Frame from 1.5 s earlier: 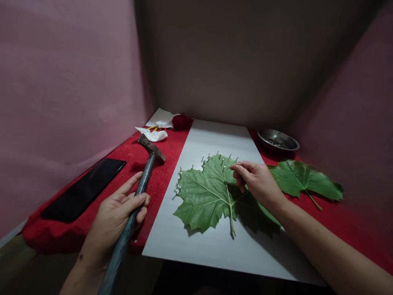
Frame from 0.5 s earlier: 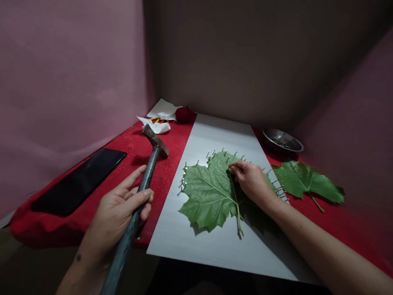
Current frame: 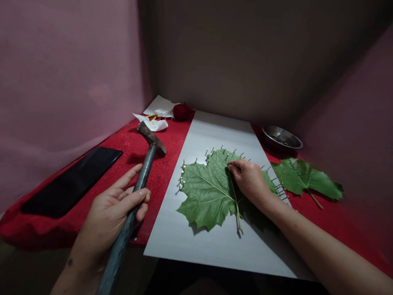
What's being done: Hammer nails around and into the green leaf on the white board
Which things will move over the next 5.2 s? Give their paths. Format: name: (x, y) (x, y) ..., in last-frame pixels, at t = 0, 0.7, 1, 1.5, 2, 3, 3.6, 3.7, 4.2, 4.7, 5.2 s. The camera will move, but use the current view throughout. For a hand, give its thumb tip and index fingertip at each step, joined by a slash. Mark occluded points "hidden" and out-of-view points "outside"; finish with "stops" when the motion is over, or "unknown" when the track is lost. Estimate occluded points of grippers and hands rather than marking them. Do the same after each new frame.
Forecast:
hammer with dark blue-grey handle: (141, 183) (140, 184) (164, 183) (228, 200) (228, 200) (201, 211) (138, 173) (135, 179) (141, 181) (155, 173) (155, 173)
left hand: (154, 187)/(144, 165) (158, 191)/(143, 165) (180, 198)/(167, 161) (235, 209)/(219, 169) (234, 207)/(221, 170) (213, 217)/(199, 179) (149, 170)/(151, 151) (147, 169)/(148, 153) (157, 167)/(153, 166) (228, 167)/(225, 163) (231, 169)/(227, 162)
right hand: (231, 166)/(225, 166) (229, 166)/(225, 168) (229, 166)/(225, 169) (230, 166)/(225, 170) (231, 166)/(224, 168) (239, 178)/(226, 172) (238, 171)/(230, 168) (238, 171)/(229, 168) (238, 180)/(227, 179) (235, 183)/(225, 180) (236, 184)/(224, 179)

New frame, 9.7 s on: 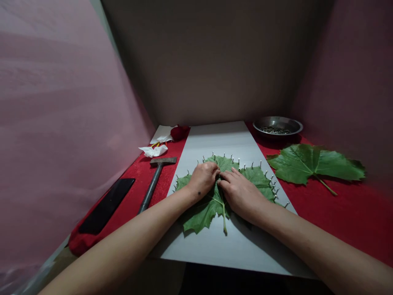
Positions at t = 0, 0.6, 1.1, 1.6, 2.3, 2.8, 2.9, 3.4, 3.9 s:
hammer with dark blue-grey handle: (150, 193) (150, 193) (150, 193) (150, 193) (150, 193) (148, 196) (145, 197) (157, 199) (184, 197)
left hand: (223, 172)/(221, 166) (221, 171)/(219, 165) (223, 167)/(221, 160) (224, 170)/(222, 162) (219, 167)/(217, 161) (162, 183)/(158, 177) (161, 182)/(158, 176) (178, 193)/(183, 191) (199, 192)/(205, 168)
right hand: (226, 187)/(218, 187) (224, 185)/(218, 187) (225, 184)/(218, 185) (227, 177)/(220, 177) (221, 171)/(219, 174) stops

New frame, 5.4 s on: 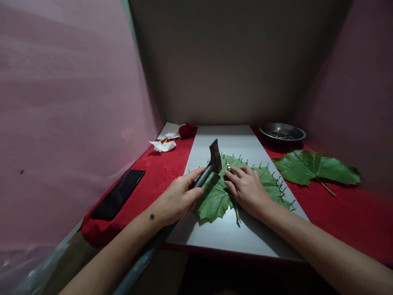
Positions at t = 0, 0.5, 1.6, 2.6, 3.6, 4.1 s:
hammer with dark blue-grey handle: (190, 194) (206, 188) (208, 188) (215, 180) (213, 181) (213, 186)
left hand: (205, 190)/(207, 170) (218, 184)/(220, 163) (222, 181)/(227, 164) (221, 177)/(223, 156) (220, 180)/(221, 156) (219, 184)/(219, 161)

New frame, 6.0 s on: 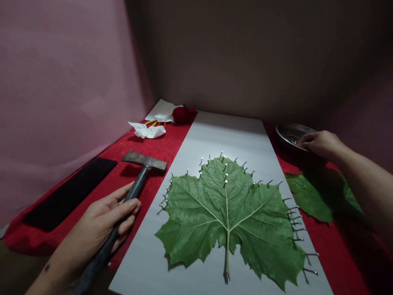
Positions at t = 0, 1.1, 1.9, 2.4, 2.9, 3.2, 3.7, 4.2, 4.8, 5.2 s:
hammer with dark blue-grey handle: (131, 197) (124, 209) (120, 213) (121, 210) stops
small silver nail: hidden (237, 199) (227, 194) (227, 192) (226, 189) stops
left hand: (142, 198)/(141, 185) (140, 203)/(142, 197) (139, 204)/(139, 200) (139, 205)/(141, 199) (139, 206)/(142, 197) (140, 205)/(141, 200) (140, 205)/(143, 197) (140, 207)/(144, 196) stops

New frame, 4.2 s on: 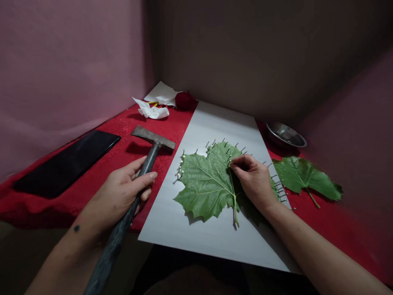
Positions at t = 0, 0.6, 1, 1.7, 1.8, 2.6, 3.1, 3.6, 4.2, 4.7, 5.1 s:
hammer with dark blue-grey handle: (142, 175) (142, 176) (143, 175) (144, 175) (144, 175) (144, 175) (144, 175) (144, 175) (190, 186) (217, 188) (212, 185)
left hand: (161, 173)/(158, 167) (163, 173)/(159, 166) (163, 173)/(159, 166) (163, 174)/(159, 166) (162, 174)/(159, 166) (163, 174)/(159, 170) (162, 174)/(159, 167) (162, 173)/(159, 167) (214, 193)/(209, 151) (239, 187)/(240, 158) (232, 186)/(230, 157)
right hand: (233, 165)/(231, 165) (234, 164)/(233, 163) (234, 165)/(232, 164) (234, 165)/(233, 164) (234, 165)/(233, 164) (234, 166)/(232, 165) (233, 166)/(232, 166) (234, 166)/(234, 160) (235, 166)/(237, 152) (235, 167)/(235, 151) (235, 166)/(235, 149)

